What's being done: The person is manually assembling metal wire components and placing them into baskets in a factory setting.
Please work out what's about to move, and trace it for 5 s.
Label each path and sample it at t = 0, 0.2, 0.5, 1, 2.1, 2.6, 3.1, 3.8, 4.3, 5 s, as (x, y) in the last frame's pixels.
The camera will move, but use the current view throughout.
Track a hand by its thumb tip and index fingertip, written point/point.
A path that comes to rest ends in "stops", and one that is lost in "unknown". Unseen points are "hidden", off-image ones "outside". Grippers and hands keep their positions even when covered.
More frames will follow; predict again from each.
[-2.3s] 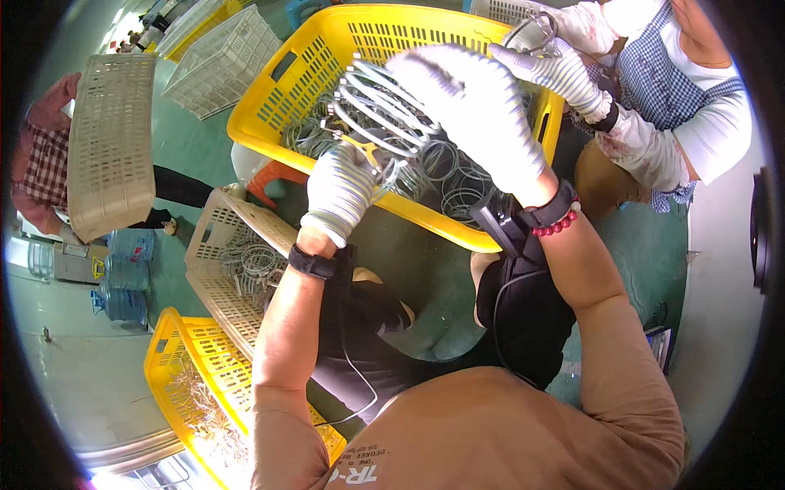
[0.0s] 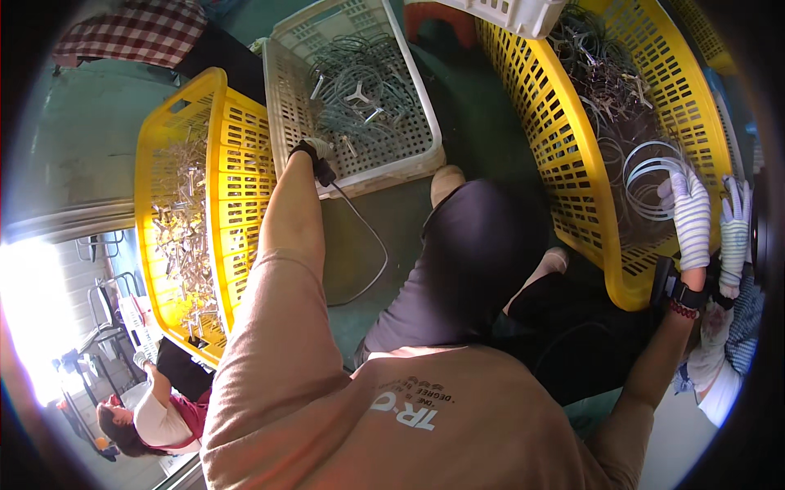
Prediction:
beige plastic basket of ring racks: (352, 98) (358, 99) (286, 99) (353, 89) stops
bunch of pale blue rings: (654, 181) (657, 184) (624, 142) (659, 171) hidden hidden hidden hidden hidden hidden
left hand: (331, 155)/(326, 163) (337, 152)/(331, 154) (329, 148)/(329, 146) (250, 252)/(235, 235) unknown
right hand: (674, 170)/(665, 164) (676, 172)/(667, 167) (670, 171)/(664, 168) (665, 166)/(659, 174) (639, 196)/(644, 182) (633, 189)/(637, 175) (586, 102)/(584, 82) (608, 132)/(609, 126) (715, 145)/(703, 133) (698, 172)/(694, 146)

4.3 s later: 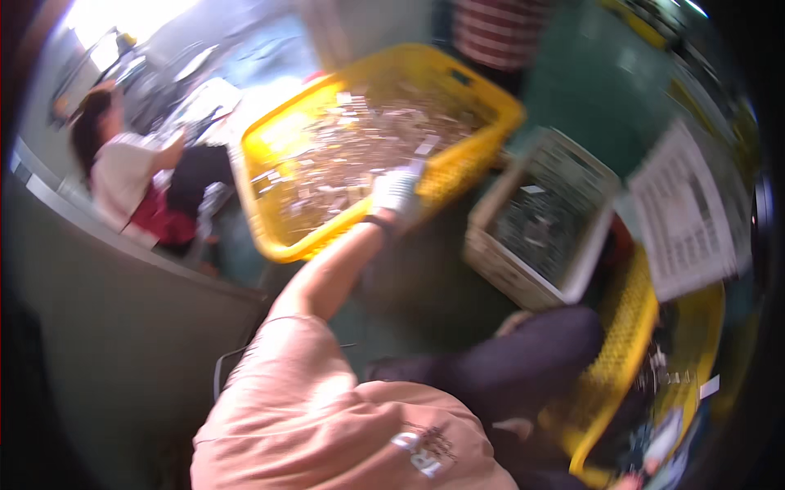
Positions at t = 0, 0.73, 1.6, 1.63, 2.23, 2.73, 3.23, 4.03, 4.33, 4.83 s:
three-pronged wavy metal rack: hidden (675, 305) (655, 305) (654, 305) (684, 336) (665, 335) (657, 305) (669, 309) (667, 306) (656, 321)
pale blue metal ring: hidden hidden hidden hidden hidden hidden (658, 384) (648, 377) (652, 376) (677, 389)
pale blue metal ring: hidden hidden hidden hidden hidden hidden (657, 385) (647, 378) (650, 376) (627, 345)
pale blue metal ring: hidden hidden hidden hidden hidden hidden (656, 385) (646, 379) (648, 377) (626, 346)
left hand: (396, 192)/(401, 163) (662, 293)/(675, 290) (653, 328)/(653, 333) (649, 337)/(648, 340) (667, 350)/(661, 355) (650, 354)/(651, 357) (653, 335)/(657, 330) (665, 348)/(670, 341) (663, 341)/(667, 335) (640, 340)/(650, 329)
right hand: (672, 394)/(668, 387) (679, 348)/(679, 345) (677, 375)/(685, 358) (682, 377)/(694, 357) (634, 397)/(643, 390) (601, 398)/(599, 400) (675, 386)/(677, 369) (659, 387)/(655, 385) (656, 397)/(652, 391) (677, 410)/(676, 400)

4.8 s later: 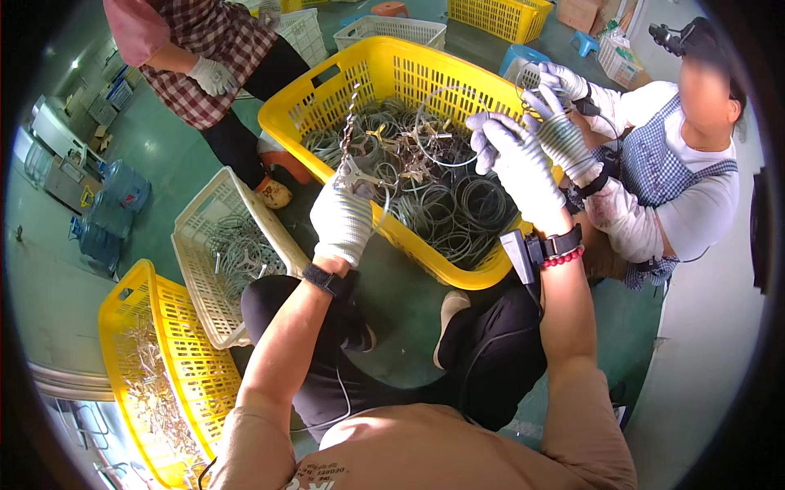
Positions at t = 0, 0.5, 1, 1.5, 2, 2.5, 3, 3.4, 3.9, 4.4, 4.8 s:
three-pronged wavy metal rack: (350, 153) (386, 177) (368, 173) (380, 162) (375, 159) (369, 163) (308, 157) (305, 168) (384, 168) (406, 214) (389, 230)
pale blue metal ring: (451, 126) (425, 165) (420, 166) (378, 149) (377, 159) (363, 149) (306, 150) (309, 160) (386, 165) (404, 205) (392, 232)
pale blue metal ring: (365, 202) (346, 203) (327, 204) (385, 245) (401, 248) (403, 257) (385, 210) (421, 152) (437, 123) (411, 153) (402, 164)
pale blue metal ring: (365, 205) (346, 205) (327, 206) (386, 247) (404, 256) (389, 268) (384, 219) (361, 223) (378, 242) (375, 257) (359, 269)
left hand: (365, 182)/(358, 163) (366, 186)/(366, 183) (361, 192)/(362, 190) (389, 196)/(387, 206) (395, 197)/(397, 202) (386, 198)/(404, 205) (354, 172)/(367, 169) (342, 183)/(348, 178) (386, 195)/(376, 200) (390, 225)/(389, 215) (372, 248)/(379, 236)
right hand: (488, 125)/(471, 126) (444, 168)/(437, 175) (428, 173)/(430, 159) (432, 166)/(444, 99) (390, 194)/(393, 151) (407, 194)/(401, 132) (419, 186)/(418, 182) (455, 148)/(442, 154) (474, 122)/(457, 125) (438, 156)/(427, 152) (422, 161)/(416, 168)

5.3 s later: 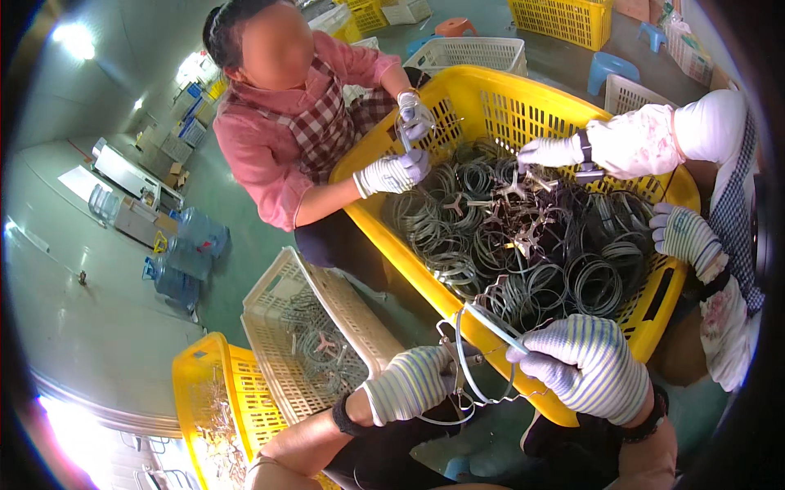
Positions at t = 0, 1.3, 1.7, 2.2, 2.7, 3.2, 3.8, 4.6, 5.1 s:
three-pronged wavy metal rack: (476, 358) (474, 331) (472, 324) (470, 309) (459, 290) (464, 292) (479, 299) (473, 288) (453, 293)
pale blue metal ring: (482, 358) (480, 328) (477, 321) (470, 303) (463, 281) (470, 281) (481, 289) (465, 284) (453, 288)
pale blue metal ring: (497, 328) (495, 307) (493, 301) (487, 288) (477, 279) (481, 289) (495, 284) (483, 277) (460, 266)
pale blue metal ring: (446, 399) (454, 380) (456, 375) (452, 360) (446, 358) (456, 364) (457, 360) (469, 392) (442, 405)
left hand: (459, 380)/(466, 357) (460, 362)/(466, 333) (460, 365)/(466, 326) (460, 335)/(460, 316) (467, 320)/(446, 330) (479, 317)/(463, 323) (484, 324)/(465, 328) (477, 331)/(492, 322) (461, 342)/(486, 344)
right hand: (522, 360)/(523, 350) (523, 348)/(526, 319) (523, 345)/(525, 319) (538, 327)/(529, 294) (532, 314)/(515, 281) (521, 328)/(508, 294) (536, 313)/(529, 287) (553, 298)/(551, 264) (533, 312)/(540, 267)

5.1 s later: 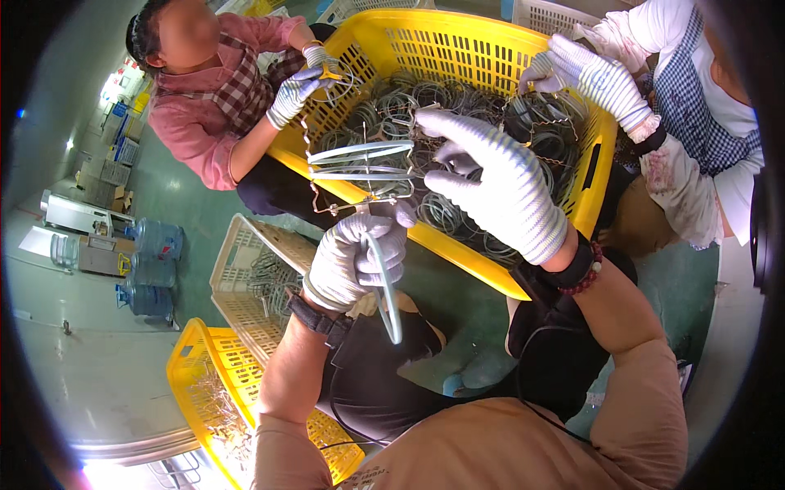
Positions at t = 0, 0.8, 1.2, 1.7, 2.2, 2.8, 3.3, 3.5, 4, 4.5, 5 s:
three-pronged wavy metal rack: (362, 178) (375, 176) (356, 160) (371, 171) (411, 195) (397, 190) (382, 175) (383, 175) (380, 183) (350, 161) (339, 162)
pale blue metal ring: (361, 173) (375, 177) (356, 159) (369, 174) (408, 193) (395, 187) (379, 175) (382, 178) (380, 187) (347, 167) (337, 168)
pale blue metal ring: (361, 152) (374, 156) (355, 144) (370, 157) (417, 181) (401, 174) (381, 162) (383, 164) (382, 169) (345, 152) (337, 153)
pale blue metal ring: (384, 288) (403, 295) (419, 247) (450, 105) (423, 153) (404, 162) (384, 144) (385, 147) (384, 154) (345, 137) (337, 139)
left hand: (382, 220)/(407, 219) (396, 233)/(418, 229) (394, 201)/(407, 196) (386, 199)/(383, 202) (396, 234)/(395, 231) (394, 226)/(387, 224) (401, 219)/(420, 223) (404, 227)/(427, 227) (399, 234)/(420, 234) (378, 196)/(390, 197) (364, 198)/(373, 202)
right hand: (438, 176)/(427, 132) (459, 160)/(453, 141) (448, 172)/(445, 175) (490, 98)/(478, 98) (464, 158)/(450, 145) (444, 187)/(430, 167) (451, 173)/(448, 160) (445, 178)/(444, 162) (448, 187)/(440, 172) (471, 161)/(473, 152) (496, 248)/(498, 236)

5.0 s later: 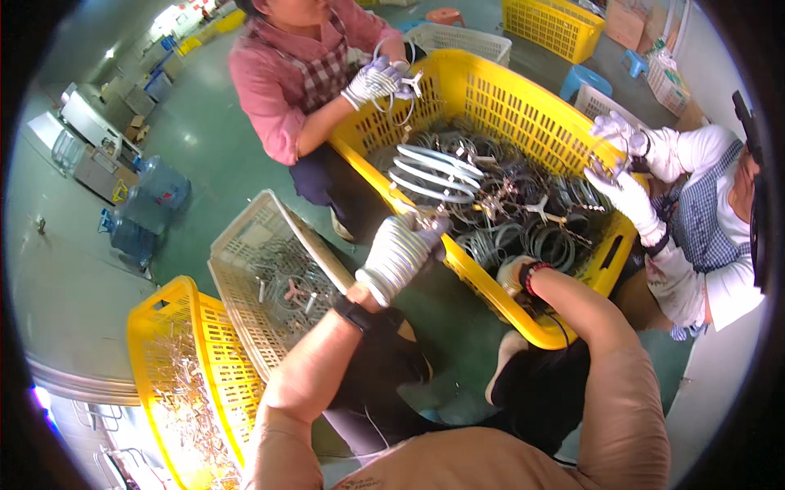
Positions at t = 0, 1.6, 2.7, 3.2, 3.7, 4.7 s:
three-pronged wavy metal rack: (435, 181) (466, 197) (466, 208) (460, 211) (463, 193) (281, 232)
pale blue metal ring: (432, 186) (460, 201) (462, 214) (456, 217) (456, 198) (280, 238)
pale blue metal ring: (437, 173) (472, 189) (472, 203) (467, 207) (463, 188) (281, 227)
pale blue metal ring: (442, 160) (479, 179) (481, 194) (475, 198) (470, 178) (282, 216)
pale blue metal ring: hidden (527, 153) (516, 189) (511, 198) (476, 170) (282, 206)
left hand: (449, 221)/(450, 227) (461, 229)/(447, 242) (460, 244)/(451, 247) (454, 245)/(438, 252) (460, 234)/(458, 243) (284, 270)/(302, 282)
right hand: (508, 301)/(511, 291) (562, 162)/(553, 147) (526, 228)/(525, 193) (523, 235)/(518, 206) (550, 199)/(547, 185) (471, 283)/(481, 268)

